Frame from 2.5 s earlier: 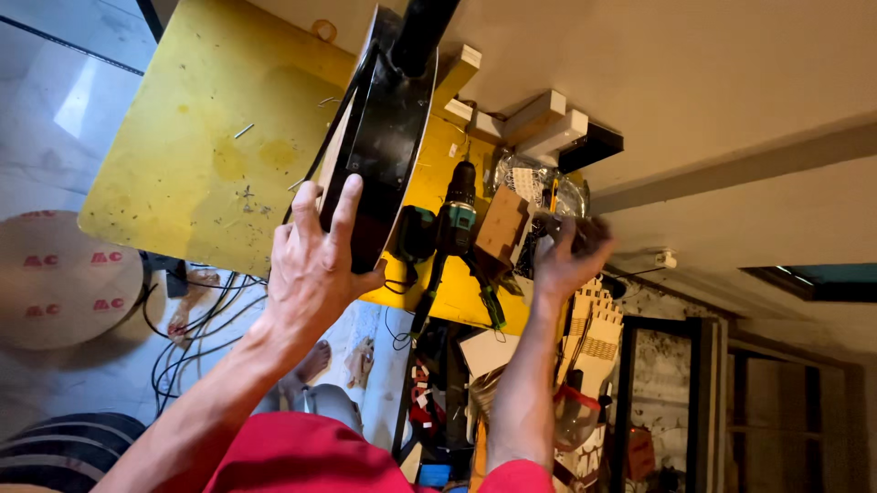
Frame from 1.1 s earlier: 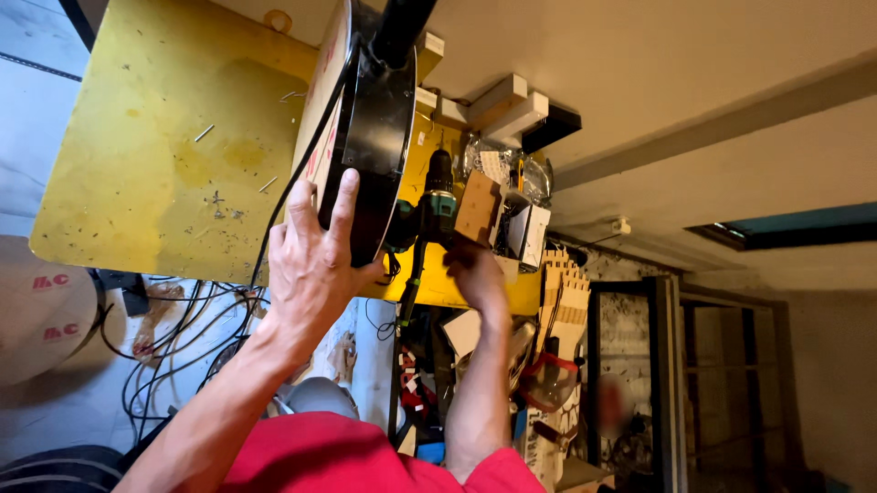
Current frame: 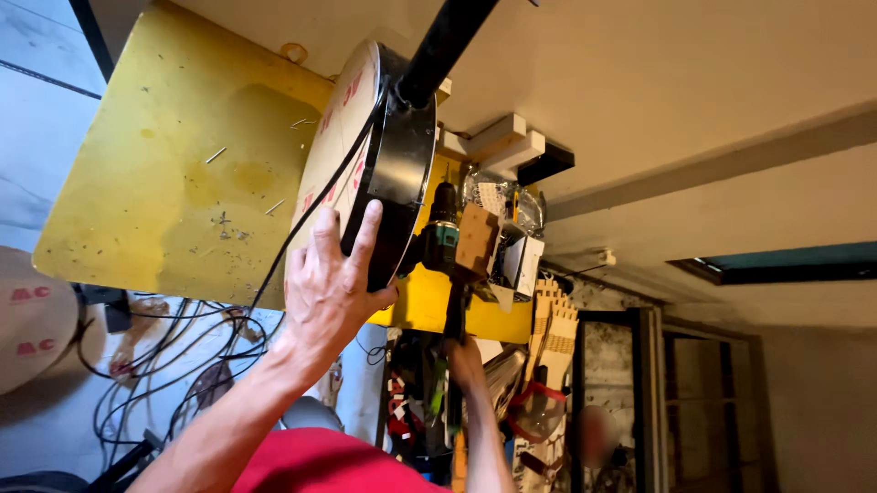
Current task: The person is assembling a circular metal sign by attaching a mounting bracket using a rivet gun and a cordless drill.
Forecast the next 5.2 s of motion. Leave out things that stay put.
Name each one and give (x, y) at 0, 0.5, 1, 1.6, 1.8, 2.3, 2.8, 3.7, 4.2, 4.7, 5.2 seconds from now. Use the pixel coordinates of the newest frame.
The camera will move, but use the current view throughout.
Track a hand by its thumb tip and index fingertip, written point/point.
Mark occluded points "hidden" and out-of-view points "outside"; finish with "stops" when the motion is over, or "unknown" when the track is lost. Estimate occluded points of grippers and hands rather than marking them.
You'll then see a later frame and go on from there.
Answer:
black and green rivet gun: (455, 336) (485, 334) (457, 304) (439, 298) (440, 300) (439, 301) (477, 298) (449, 293) (422, 299) (413, 300) (403, 305)
left hand: (383, 280)/(377, 202) (390, 286)/(375, 205) (388, 281)/(379, 202) (388, 287)/(378, 204) (386, 285)/(377, 205) (385, 285)/(377, 206) (386, 287)/(378, 205) (391, 285)/(380, 202) (416, 342)/(477, 370) (420, 342)/(466, 373) (416, 348)/(457, 369)
right hand: (442, 346)/(444, 341) (473, 357)/(450, 341) (473, 316)/(459, 300) (481, 316)/(461, 297) (484, 320)/(465, 289) (486, 319)/(466, 286) (491, 320)/(495, 320) (488, 317)/(476, 295) (471, 287)/(474, 297) (419, 315)/(414, 298) (408, 304)/(434, 309)

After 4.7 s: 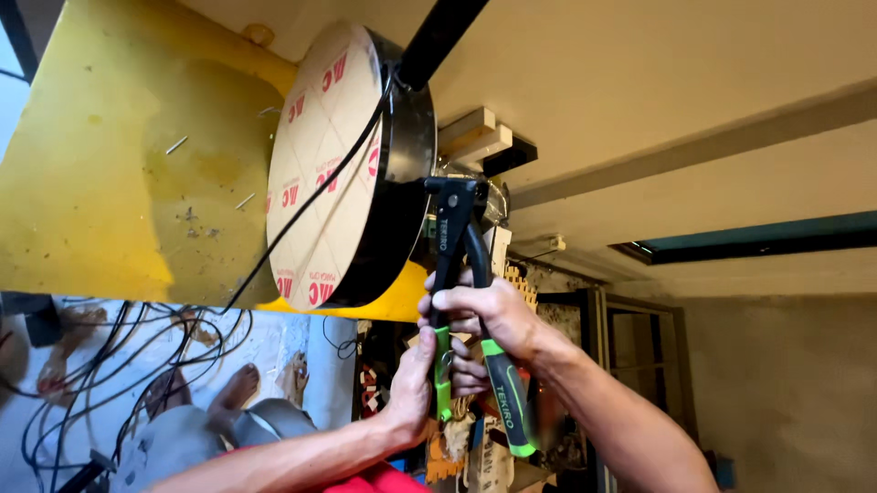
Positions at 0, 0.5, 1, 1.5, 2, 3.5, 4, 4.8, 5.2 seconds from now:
round sign with mounting pole: (351, 164) (351, 164) (351, 164) (351, 164) (351, 164) (351, 164) (364, 156) (369, 151) (362, 157)
black and green rivet gun: (466, 288) (464, 287) (463, 291) (457, 295) (464, 296) (489, 300) (460, 344) (430, 278) (430, 273)
left hand: (429, 328)/(471, 354) (428, 335)/(464, 352) (431, 338)/(479, 365) (432, 343)/(461, 369) (431, 342)/(470, 370) (452, 356)/(418, 306) (402, 249)/(400, 176) (405, 256)/(384, 191) (406, 257)/(384, 195)
right hand: (439, 302)/(427, 287) (433, 292)/(453, 296) (437, 305)/(424, 285) (421, 293)/(423, 288) (439, 309)/(423, 289) (464, 294)/(451, 281) (457, 344)/(446, 331) (397, 267)/(407, 265) (404, 261)/(414, 259)

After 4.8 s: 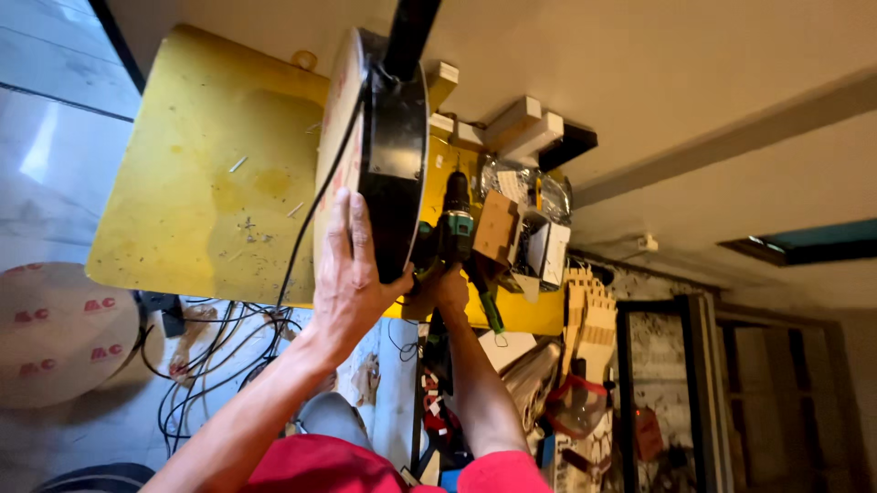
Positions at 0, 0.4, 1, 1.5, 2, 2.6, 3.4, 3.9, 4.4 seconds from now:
round sign with mounting pole: (373, 157) (366, 165) (355, 181) (335, 223) (217, 236) outside outside outside outside
black and green rivet gun: (473, 285) (473, 280) (454, 283) (454, 283) (454, 283) (454, 283) (454, 283) hidden hidden
left hand: (406, 260)/(361, 194) (406, 261)/(361, 198) (399, 282)/(348, 233) (367, 328)/(323, 276) (306, 391)/(222, 358) outside outside outside outside
right hand: (439, 274)/(451, 272) (446, 268)/(458, 265) (496, 31)/(414, 43) (445, 111)/(379, 124) (286, 417)/(267, 374) outside outside outside outside

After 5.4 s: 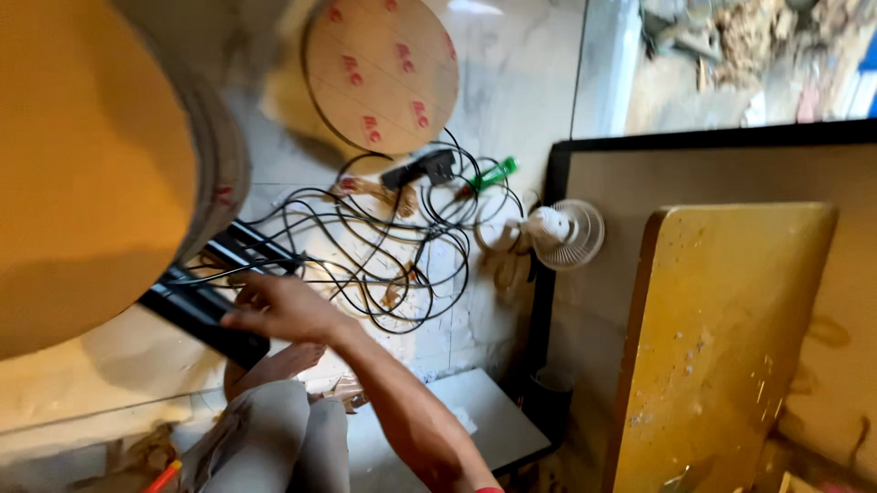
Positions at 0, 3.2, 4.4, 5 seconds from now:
round sign with printed paper face: (382, 71) (382, 71) (374, 137) (371, 134)
green plastic bottle: (489, 177) (489, 177) (489, 177) (479, 215)
right hand: (233, 315)/(235, 279) (447, 255)/(444, 250) (477, 246)/(475, 240) (439, 218)/(434, 224)

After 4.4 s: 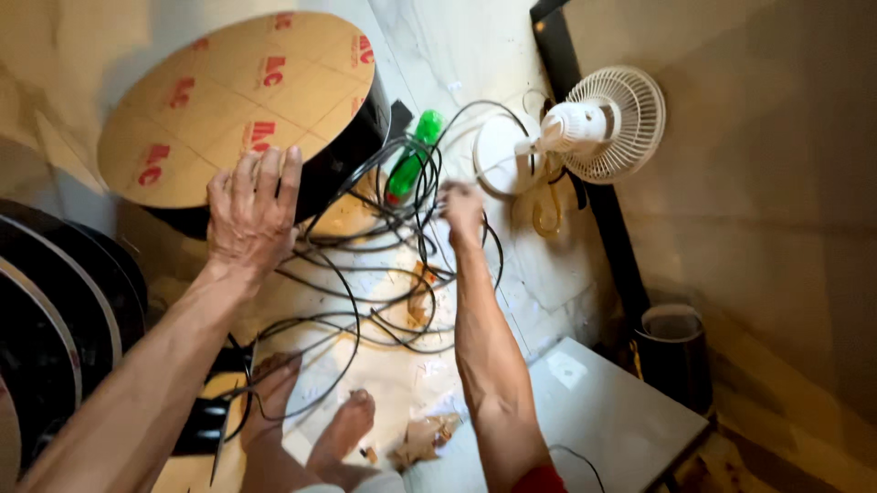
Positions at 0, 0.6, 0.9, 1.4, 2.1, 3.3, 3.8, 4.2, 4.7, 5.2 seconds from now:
round sign with printed paper face: (247, 120) (248, 120) (236, 116) (226, 129) (130, 134) hidden hidden hidden hidden hidden
black metal mounting bracket: (397, 120) (397, 120) (397, 120) (384, 141) (443, 265) outside hidden hidden hidden hidden
green plastic bottle: (414, 156) (433, 143) (503, 104) (503, 104) (503, 104) (503, 104) (503, 104) (503, 104) hidden hidden
left hand: (277, 210)/(295, 149) (280, 220)/(278, 149) (272, 214)/(251, 141) (262, 205)/(232, 130) (233, 234)/(127, 91) unknown
right hand: (446, 188)/(441, 182) (396, 173)/(397, 184) (412, 174)/(411, 166) (373, 167)/(381, 121) (463, 284)/(485, 289) outside unknown

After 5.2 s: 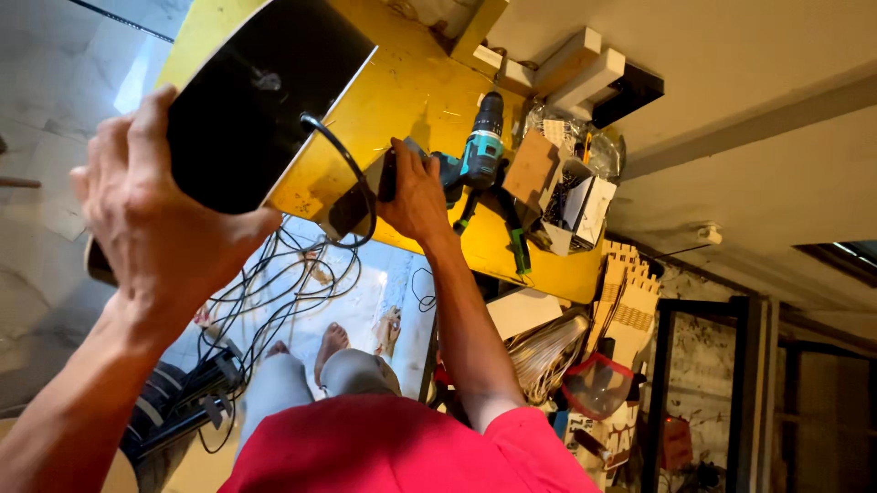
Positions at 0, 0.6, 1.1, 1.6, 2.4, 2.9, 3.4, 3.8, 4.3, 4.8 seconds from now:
round sign with printed paper face: (247, 116) (275, 80) (232, 43) (205, 13) (268, 35) (301, 157) (280, 129) (248, 95) (247, 114) (244, 129)
black metal mounting bracket: (370, 189) (380, 173) (378, 158) (403, 110) (402, 53) (402, 53) (402, 53) (402, 53) (402, 53) (405, 78)
left hand: (258, 200)/(163, 92) (296, 122)/outside (278, 54)/outside (267, 75)/outside (305, 137)/(207, 22) (381, 258)/(340, 207) (321, 257)/(327, 230) (250, 209)/(217, 178) (204, 212)/(225, 212) (215, 219)/(221, 215)
right hand: (372, 198)/(393, 140) (399, 165)/(394, 110) (410, 147)/(397, 105) (433, 108)/(424, 63) (386, 31)/(355, 73) (428, 62)/(448, 60) (414, 130)/(452, 112) (353, 143)/(404, 125) (358, 165)/(389, 149) (419, 124)/(430, 63)

